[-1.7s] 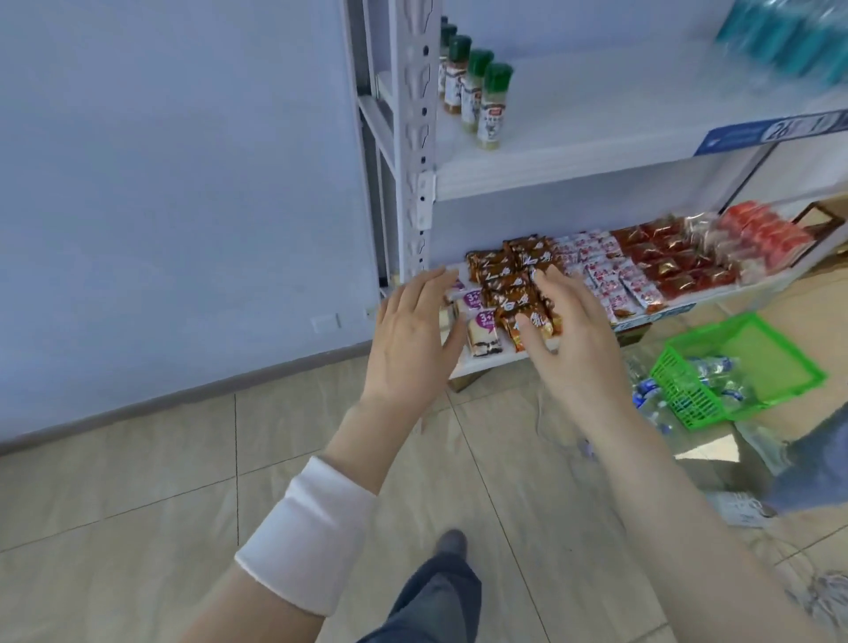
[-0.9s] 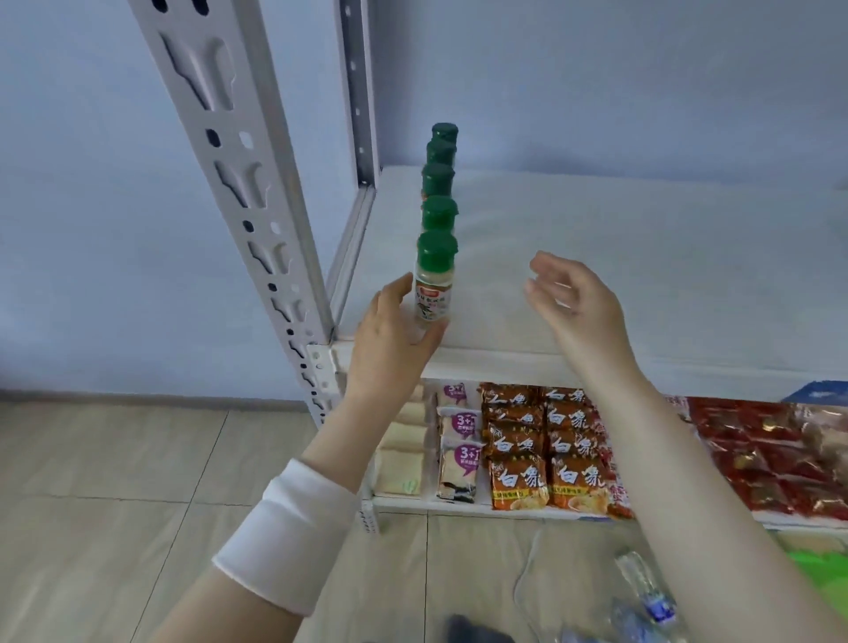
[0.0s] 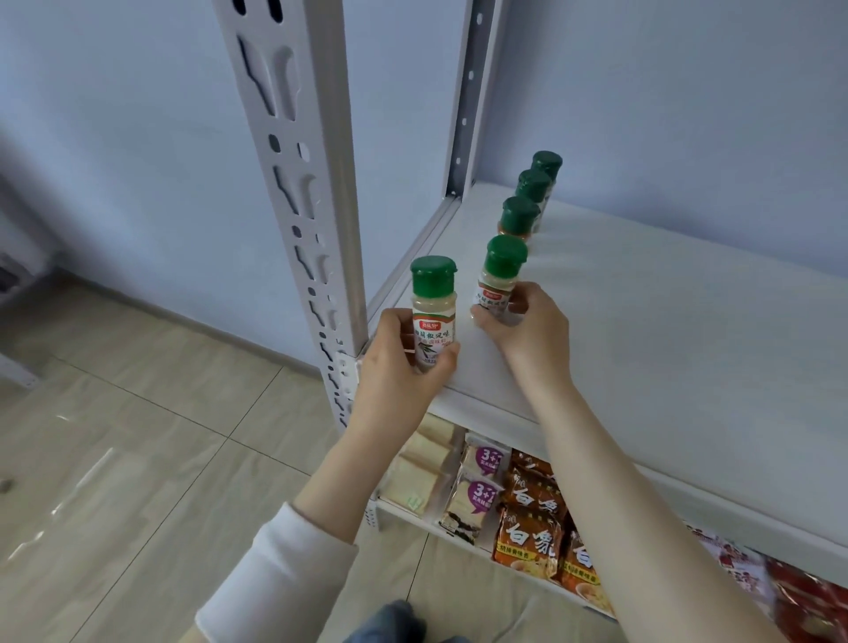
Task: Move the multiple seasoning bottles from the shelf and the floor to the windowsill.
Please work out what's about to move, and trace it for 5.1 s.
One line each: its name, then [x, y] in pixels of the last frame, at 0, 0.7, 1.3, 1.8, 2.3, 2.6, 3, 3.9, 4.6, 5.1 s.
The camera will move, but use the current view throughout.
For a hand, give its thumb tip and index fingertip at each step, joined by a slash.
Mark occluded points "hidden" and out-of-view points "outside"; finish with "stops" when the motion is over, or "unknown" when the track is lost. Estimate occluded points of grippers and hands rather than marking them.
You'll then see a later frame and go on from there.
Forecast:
white pepper shaker with bright green cap: [433, 313] [302, 444] outside outside outside outside outside outside outside outside
white pepper shaker with bright green cap: [498, 280] [419, 405] outside outside outside outside outside outside outside outside
left hand: [454, 343]/[425, 322] [346, 452]/[316, 429] outside outside outside outside outside outside outside outside
right hand: [473, 303]/[500, 287] [375, 458]/[405, 406] outside outside outside outside outside outside outside outside

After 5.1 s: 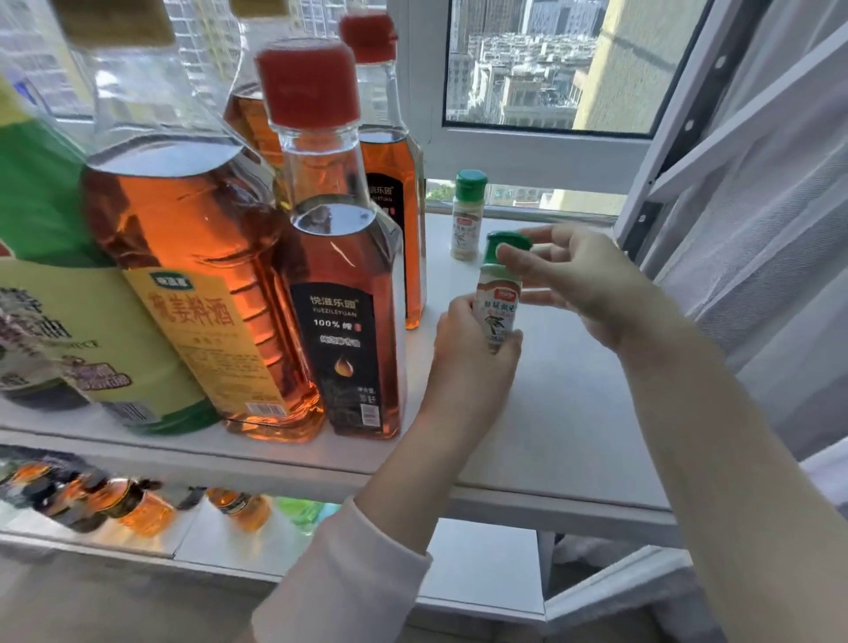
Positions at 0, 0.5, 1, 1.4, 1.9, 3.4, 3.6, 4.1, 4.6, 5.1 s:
white pepper shaker with bright green cap: [500, 292] [472, 239] [464, 238] [462, 239] hidden hidden hidden hidden hidden hidden
left hand: [521, 326]/[492, 300] [513, 340]/[454, 293] [510, 344]/[457, 294] [513, 360]/[460, 304] outside/[403, 595] unknown
right hand: [494, 249]/[502, 242] [459, 214]/[482, 185] [447, 215]/[472, 184] [480, 227]/[512, 195] outside/[541, 628] unknown

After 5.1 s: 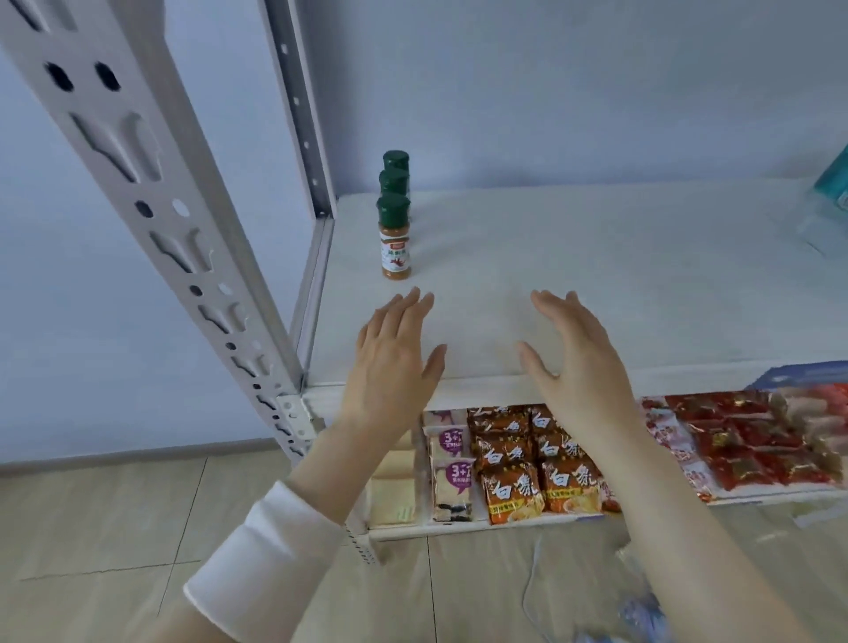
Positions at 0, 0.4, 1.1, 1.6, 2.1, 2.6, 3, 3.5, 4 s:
red chili powder shaker with dark green cap: [394, 237] [395, 236] [365, 236] [354, 246] [382, 298] [276, 535] outside hidden hidden
orange-brown spice shaker with dark green cap: [394, 186] [394, 186] [394, 209] [399, 215] [447, 246] [374, 445] outside outside outside
left hand: [440, 340]/[426, 288] [414, 262]/[369, 236] [393, 241]/[363, 237] [376, 240]/[359, 245] [430, 316]/[386, 297] [359, 541]/[296, 507] outside outside outside
right hand: [517, 339]/[530, 288] [468, 251]/[473, 218] [399, 230]/[405, 204] [390, 236]/[401, 220] [441, 274]/[434, 263] [391, 488]/[354, 464] outside outside outside

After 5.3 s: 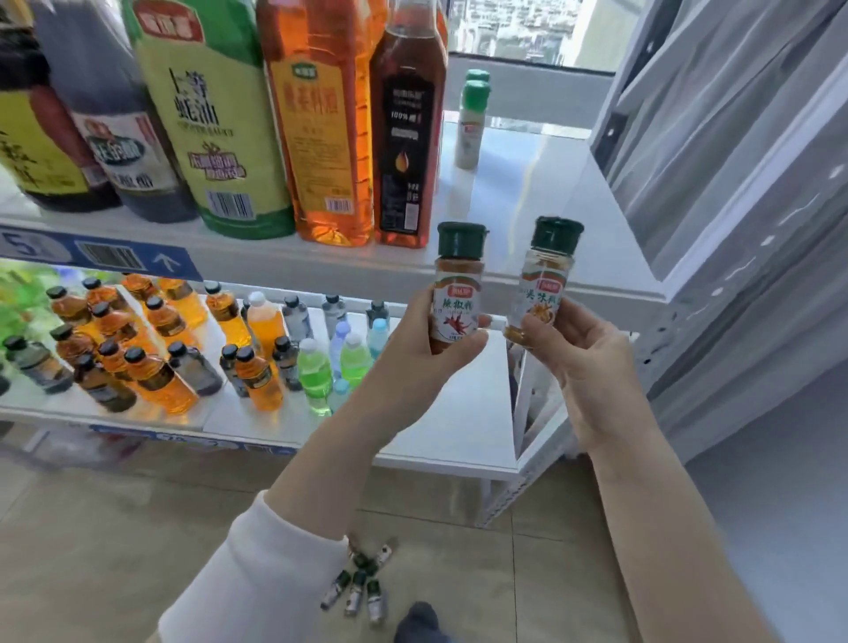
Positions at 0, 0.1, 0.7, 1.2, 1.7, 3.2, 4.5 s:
red chili powder shaker with dark green cap: [457, 288] [468, 249] [480, 178] [480, 154] [484, 156] [468, 150] [384, 264]
orange-brown spice shaker with dark green cap: [542, 281] [548, 236] [491, 125] [472, 129] [475, 86] [475, 86] hidden
left hand: [486, 331]/[475, 292] [491, 298]/[481, 261] [496, 241]/[488, 208] [501, 222]/[491, 198] [505, 223]/[496, 191] [473, 242]/[463, 203] outside
right hand: [522, 321]/[524, 293] [526, 280]/[526, 256] [468, 167]/[486, 149] [452, 168]/[468, 148] [500, 98]/[506, 100] [464, 139]/[466, 108] outside

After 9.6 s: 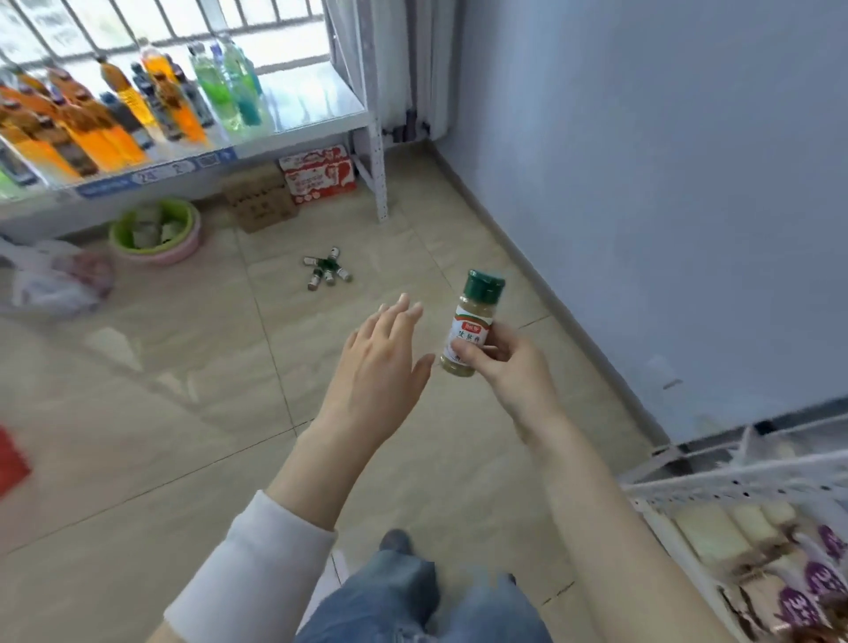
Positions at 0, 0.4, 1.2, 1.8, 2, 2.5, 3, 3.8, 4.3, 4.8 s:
cumin shaker with dark green cap: [472, 323] [347, 232] outside outside outside outside outside hidden hidden hidden
left hand: [431, 351]/[417, 297] [328, 254]/[310, 219] [251, 10]/outside outside outside outside outside outside [276, 161]/[275, 161] [323, 267]/[318, 270]
right hand: [449, 342]/[455, 328] [336, 247]/[336, 240] [261, 4]/outside outside outside outside outside [282, 3]/outside [312, 153]/[316, 150] [339, 257]/[347, 255]

